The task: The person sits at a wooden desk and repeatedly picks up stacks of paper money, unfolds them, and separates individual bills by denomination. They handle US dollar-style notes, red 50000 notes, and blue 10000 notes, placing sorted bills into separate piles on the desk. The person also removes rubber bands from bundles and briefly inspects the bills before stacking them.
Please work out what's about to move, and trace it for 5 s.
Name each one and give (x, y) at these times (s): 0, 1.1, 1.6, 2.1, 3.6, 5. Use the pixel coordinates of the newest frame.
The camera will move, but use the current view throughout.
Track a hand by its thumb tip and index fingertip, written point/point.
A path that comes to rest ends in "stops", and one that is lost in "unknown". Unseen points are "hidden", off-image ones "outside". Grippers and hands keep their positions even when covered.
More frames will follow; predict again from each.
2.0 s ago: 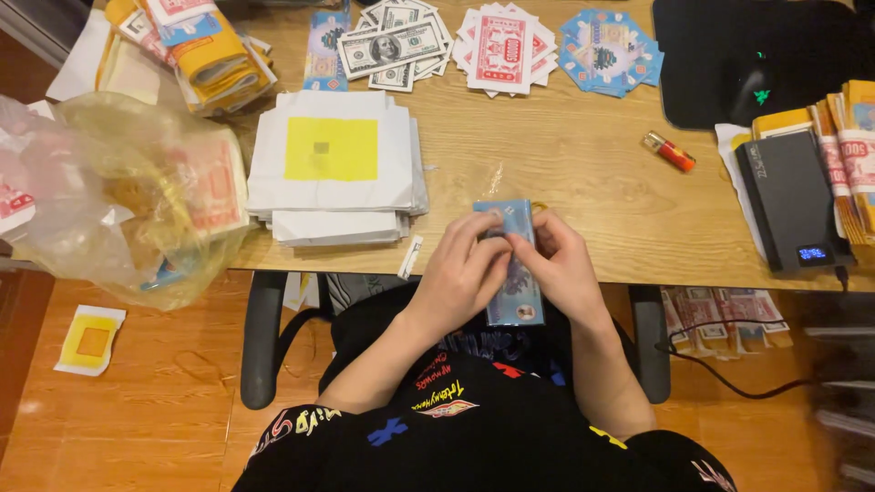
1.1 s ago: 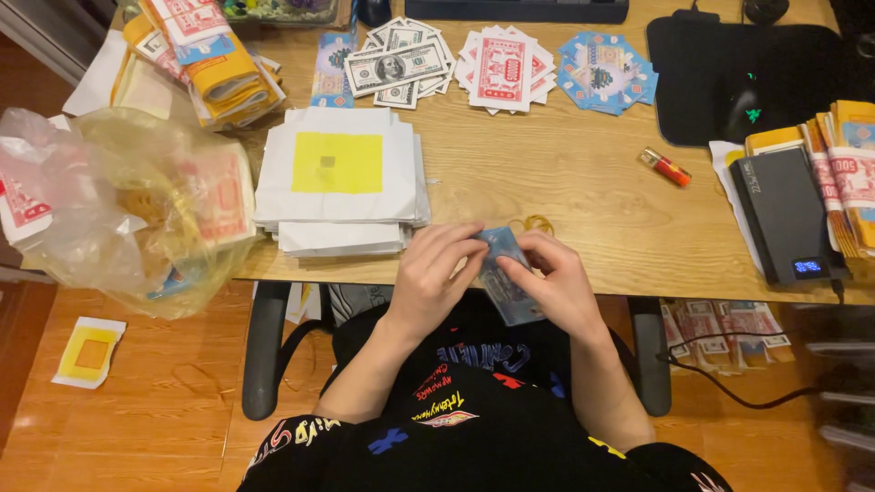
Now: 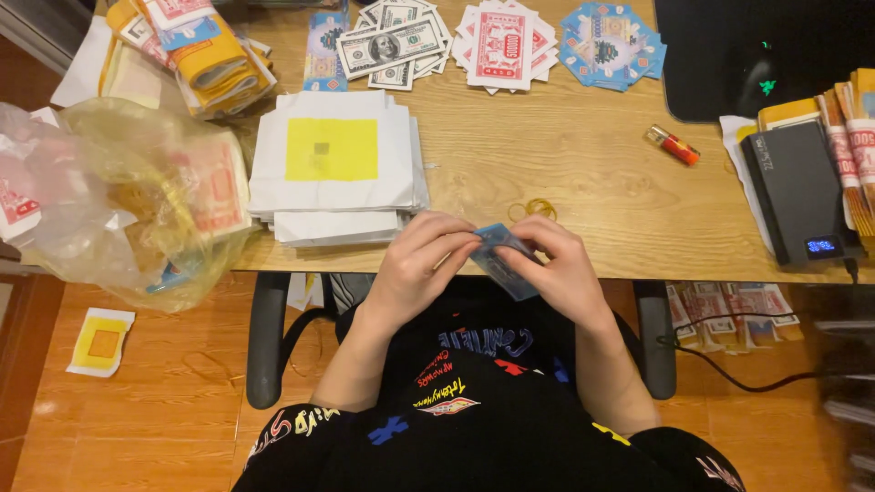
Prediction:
stack of blue paper notes: (506, 262) (515, 255) (524, 240) (460, 250) (350, 215) (483, 247)
clear plastic wrapper: (507, 265) (518, 256) (529, 242) (474, 261) (462, 293) hidden
left hand: (472, 242)/(477, 242) (489, 294)/(497, 265) (432, 258)/(459, 237) (437, 237)/(423, 204) (320, 187)/(337, 153) (491, 238)/(512, 223)
right hand: (499, 250)/(501, 242) (521, 259)/(512, 251) (564, 262)/(563, 247) (542, 266)/(538, 220) (507, 288)/(489, 268) (490, 248)/(498, 209)

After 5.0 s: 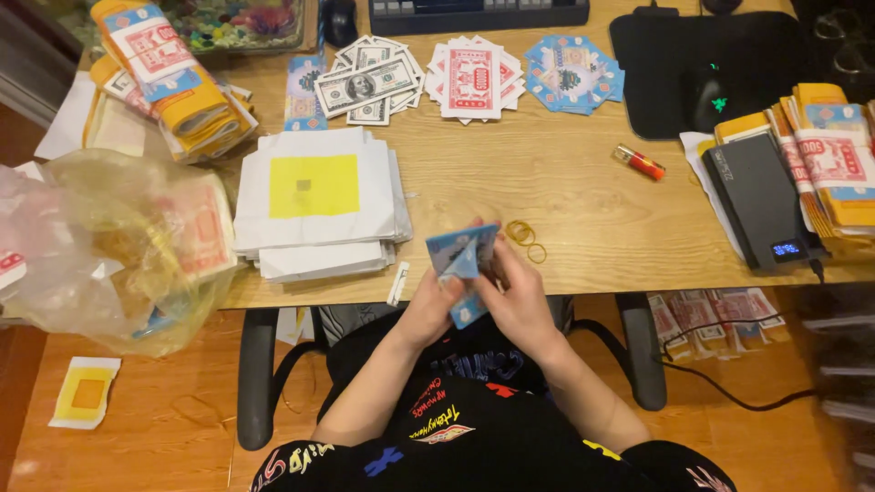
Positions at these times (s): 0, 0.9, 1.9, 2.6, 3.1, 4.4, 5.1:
stack of blue paper notes: (462, 271) (465, 258) (424, 245) (434, 239) (427, 243) (428, 239) (450, 251)
small bunch of blue paper notes: hidden hidden (496, 250) (527, 231) (505, 257) (500, 235) (543, 244)
left hand: (468, 262)/(488, 246) (473, 240)/(484, 252) (457, 239)/(446, 230) (460, 244)/(450, 233) (468, 249)/(445, 225) (449, 234)/(446, 224) (470, 259)/(473, 246)
right hand: (469, 271)/(474, 234) (466, 269)/(478, 223) (501, 252)/(497, 252) (527, 227)/(536, 219) (495, 263)/(508, 226) (496, 234)/(503, 218) (543, 235)/(540, 207)

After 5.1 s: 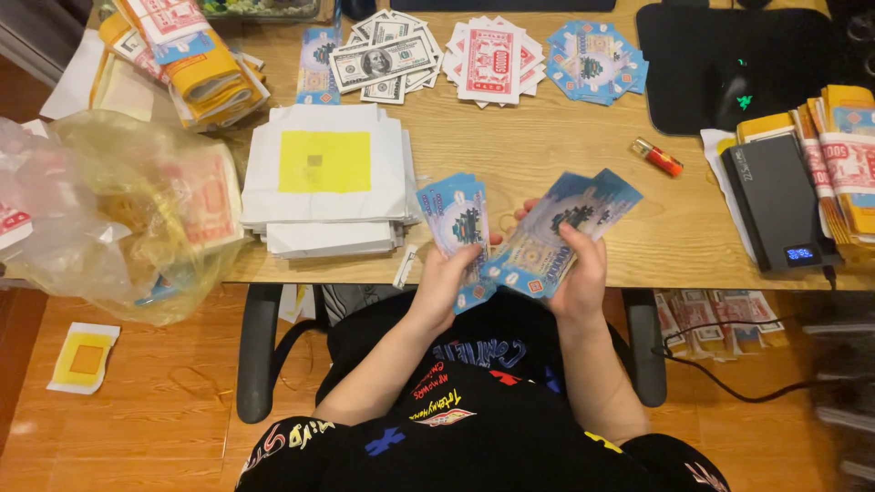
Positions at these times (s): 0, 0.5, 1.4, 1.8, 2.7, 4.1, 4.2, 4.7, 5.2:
stack of blue paper notes: (461, 236) (472, 246) (464, 244) (467, 243) (454, 237) (455, 212) (460, 207) (479, 179) (472, 201)
small bunch of blue paper notes: (558, 235) (569, 237) (550, 241) (565, 231) (557, 212) (591, 56) stops
small bunch of blue paper notes: hidden hidden hidden hidden hidden hidden hidden (528, 177) (564, 244)
left hand: (481, 246)/(484, 233) (496, 260)/(496, 245) (489, 251)/(491, 232) (488, 245)/(488, 232) (485, 244)/(478, 225) (473, 222)/(463, 203) (480, 213)/(471, 196) (508, 171)/(513, 185) (501, 201)/(490, 189)
right hand: (558, 226)/(556, 197) (568, 223)/(571, 197) (530, 255)/(537, 198) (542, 239)/(545, 194) (527, 219)/(518, 187) (653, 37)/(664, 42) (643, 31)/(639, 41) (508, 198)/(520, 177) (564, 224)/(572, 207)

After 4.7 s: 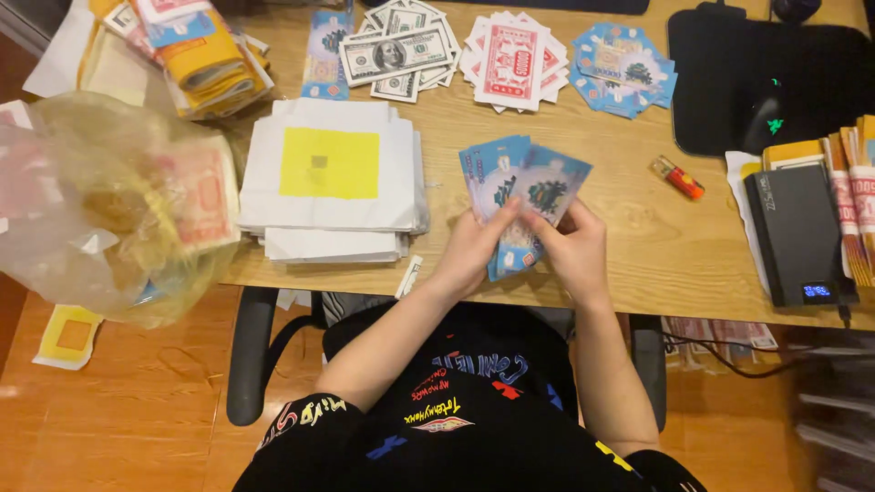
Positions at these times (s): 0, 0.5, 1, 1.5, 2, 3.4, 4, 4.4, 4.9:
stack of blue paper notes: (498, 198) (488, 219) (489, 217) (489, 227) (488, 227) (492, 226) (488, 229) (462, 204) (482, 213)
small bunch of blue paper notes: (547, 195) (578, 278) (572, 238) (558, 262) (556, 262) (630, 234) (596, 216) (582, 145) (630, 66)
left hand: (530, 193)/(534, 206) (519, 223)/(507, 207) (517, 229)/(514, 221) (530, 242)/(518, 222) (531, 246)/(518, 218) (514, 234)/(512, 224) (509, 220)/(515, 218) (478, 206)/(486, 202) (470, 193)/(517, 209)
right hand: (524, 216)/(539, 195) (582, 248)/(592, 230) (576, 230)/(592, 217) (543, 250)/(563, 222) (539, 251)/(554, 232) (612, 217)/(619, 176) (588, 200)/(581, 173) (602, 129)/(612, 126) (662, 40)/(673, 40)

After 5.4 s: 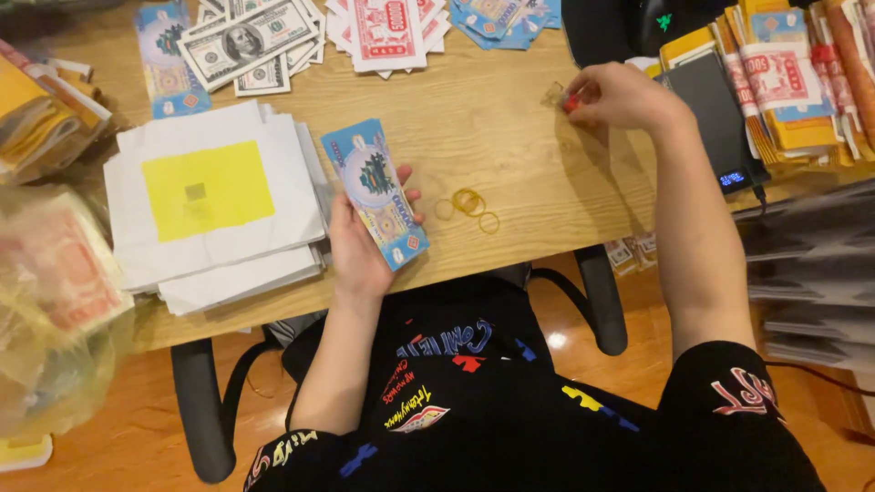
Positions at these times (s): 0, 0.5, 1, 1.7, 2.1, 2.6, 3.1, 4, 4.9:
stack of blue paper notes: (376, 194) (390, 216) (380, 213) (391, 211) (380, 222) (387, 210) (379, 225) (359, 228) (371, 207)
red lighter: (566, 100) (418, 209) (391, 237) (391, 242) (395, 262) (389, 255) (380, 276) (360, 279) (383, 242)
left hand: (349, 183)/(383, 157) (367, 188)/(413, 161) (347, 197)/(399, 154) (346, 194)/(418, 183) (348, 196)/(405, 185) (321, 195)/(412, 169) (305, 198)/(410, 175) (307, 202)/(391, 199) (332, 184)/(401, 175)
right hand: (571, 113)/(570, 96) (430, 208)/(409, 193) (405, 247)/(392, 236) (401, 241)/(389, 233) (406, 261)/(387, 239) (395, 255)/(386, 239) (391, 282)/(384, 275) (370, 280)/(353, 265) (386, 242)/(389, 216)

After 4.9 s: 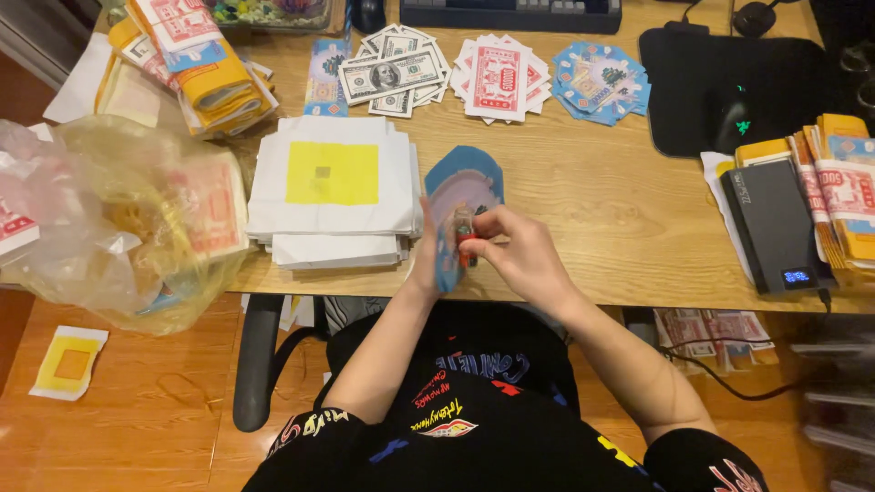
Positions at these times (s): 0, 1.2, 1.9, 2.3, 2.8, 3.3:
stack of blue paper notes: (457, 216) (447, 224) (446, 220) (439, 218) (437, 211) (426, 224)
red lighter: (465, 241) (454, 240) (452, 243) (444, 248) (443, 240) (430, 251)
left hand: (429, 192)/(485, 200) (397, 202)/(461, 216) (401, 209)/(466, 207) (395, 194)/(466, 203) (386, 207)/(464, 191) (382, 223)/(436, 174)
right hand: (465, 244)/(473, 223) (461, 254)/(460, 255) (459, 254)/(459, 255) (449, 254)/(445, 243) (443, 250)/(451, 234) (439, 256)/(442, 247)

